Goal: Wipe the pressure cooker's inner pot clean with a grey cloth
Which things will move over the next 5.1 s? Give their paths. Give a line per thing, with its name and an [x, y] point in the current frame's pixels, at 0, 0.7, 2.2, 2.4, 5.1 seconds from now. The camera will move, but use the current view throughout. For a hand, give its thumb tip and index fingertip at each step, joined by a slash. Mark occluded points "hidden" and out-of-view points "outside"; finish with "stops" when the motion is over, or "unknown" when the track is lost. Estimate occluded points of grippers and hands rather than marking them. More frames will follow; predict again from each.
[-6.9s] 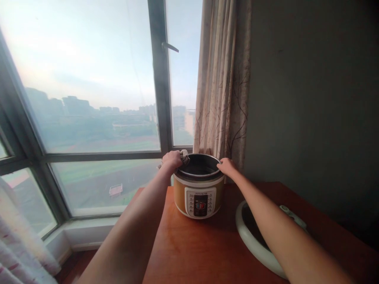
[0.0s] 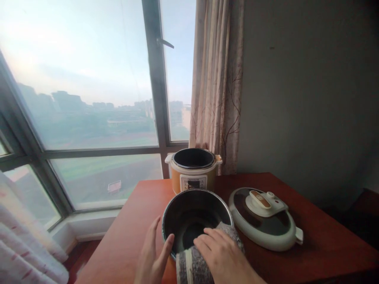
grey striped cloth: [208, 252] [206, 257] [217, 248] [218, 247] [209, 254]
left hand: [172, 234]/[163, 217] [174, 231]/[173, 205] [174, 246]/[176, 224] [171, 241]/[175, 218] [174, 245]/[178, 242]
right hand: [195, 281]/[193, 247] [204, 260]/[204, 266] [200, 254]/[207, 264] [200, 259]/[211, 265] [205, 252]/[203, 264]

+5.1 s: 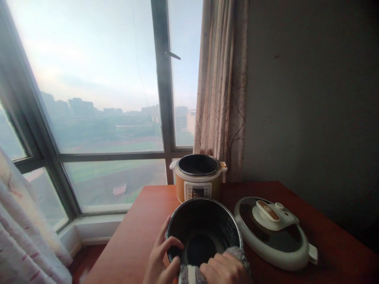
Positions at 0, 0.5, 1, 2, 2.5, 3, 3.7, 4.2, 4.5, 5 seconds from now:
black metal inner pot: [204, 237] [203, 244] [202, 244] [202, 242] [203, 237] [202, 237] [200, 239] [199, 236] [200, 238] [199, 240]
grey striped cloth: [214, 267] [221, 278] [219, 282] [219, 272] [216, 274] [210, 279] [215, 274] [210, 275] [213, 278] [220, 267]
left hand: [178, 255]/[182, 252] [173, 248]/[178, 244] [170, 232]/[176, 230] [174, 233]/[182, 226] [181, 249]/[181, 231] [178, 255]/[181, 240] [171, 229]/[175, 221] [177, 255]/[180, 232] [172, 249]/[181, 229] [171, 227]/[175, 217]
right hand: [210, 264]/[208, 278] [216, 280]/[215, 281] outside/[210, 278] outside/[216, 272] outside/[210, 277] [201, 273]/[199, 276] outside/[214, 278] outside/[203, 277] outside/[208, 274] outside/[218, 268]

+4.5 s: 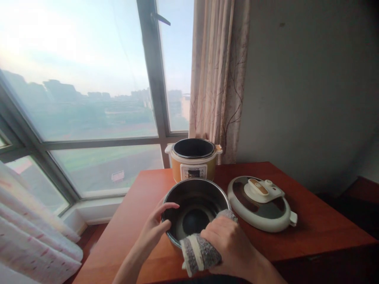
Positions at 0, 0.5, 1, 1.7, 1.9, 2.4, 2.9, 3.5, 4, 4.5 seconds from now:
grey striped cloth: [207, 244] [214, 235] [206, 239] [208, 243] [216, 239] [220, 236] [210, 244] [209, 251] [218, 240] [202, 244]
left hand: [170, 224]/[178, 207] [168, 206]/[172, 197] [178, 224]/[164, 207] [175, 219]/[164, 197] [175, 212]/[171, 191] [171, 206]/[176, 196] [182, 228]/[181, 214] [169, 230]/[180, 204] [172, 209]/[175, 194] [171, 230]/[166, 215]
right hand: [206, 262]/[203, 241] [215, 254]/[212, 236] [197, 261]/[203, 244] [205, 264]/[206, 243] [219, 255]/[214, 237] [218, 258]/[217, 239] [197, 263]/[204, 248] [203, 253]/[207, 251] [212, 254]/[215, 243] [199, 239]/[194, 243]

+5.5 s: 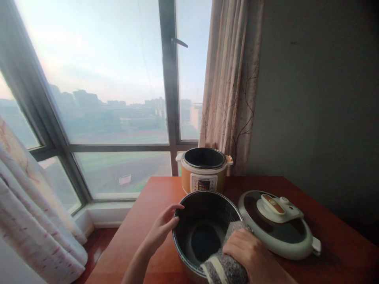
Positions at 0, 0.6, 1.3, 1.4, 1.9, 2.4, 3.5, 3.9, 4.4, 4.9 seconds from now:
black metal inner pot: [208, 234] [207, 229] [211, 227] [211, 229] [209, 233] [208, 225] [209, 230] [209, 227] [204, 231] [202, 229]
grey striped cloth: [229, 257] [226, 258] [222, 262] [225, 262] [229, 260] [221, 259] [229, 257] [223, 260] [225, 257] [223, 254]
left hand: [180, 216]/[185, 210] [191, 248]/[186, 226] [183, 238]/[193, 216] [181, 234]/[193, 211] [179, 218]/[183, 206] [192, 245]/[190, 228] [188, 231]/[183, 215] [191, 243]/[186, 222] [176, 228]/[187, 207] [175, 219]/[175, 210]
right hand: [227, 272]/[227, 261] [221, 263]/[221, 260] [216, 263]/[222, 263] [221, 264]/[226, 264] [224, 266]/[228, 264] [217, 252]/[216, 259] [221, 276]/[225, 259] [214, 259]/[214, 257] [225, 276]/[222, 258] [218, 276]/[222, 258]

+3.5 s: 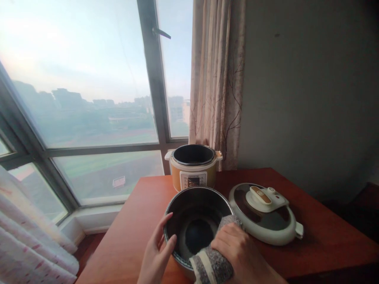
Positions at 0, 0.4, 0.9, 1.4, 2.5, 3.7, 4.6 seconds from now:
grey striped cloth: [217, 252] [211, 256] [214, 252] [211, 250] [221, 248] [234, 237] [220, 237]
left hand: [176, 231]/[172, 215] [180, 243]/[174, 222] [163, 229]/[175, 207] [162, 220]/[164, 211] [172, 223]/[177, 203] [247, 252]/[240, 225] [213, 256]/[224, 250]
right hand: [209, 273]/[213, 254] [202, 257]/[202, 255] [213, 271]/[211, 254] [206, 273]/[210, 254] [228, 277]/[217, 247] [257, 231]/[245, 226] [238, 226]/[235, 230]

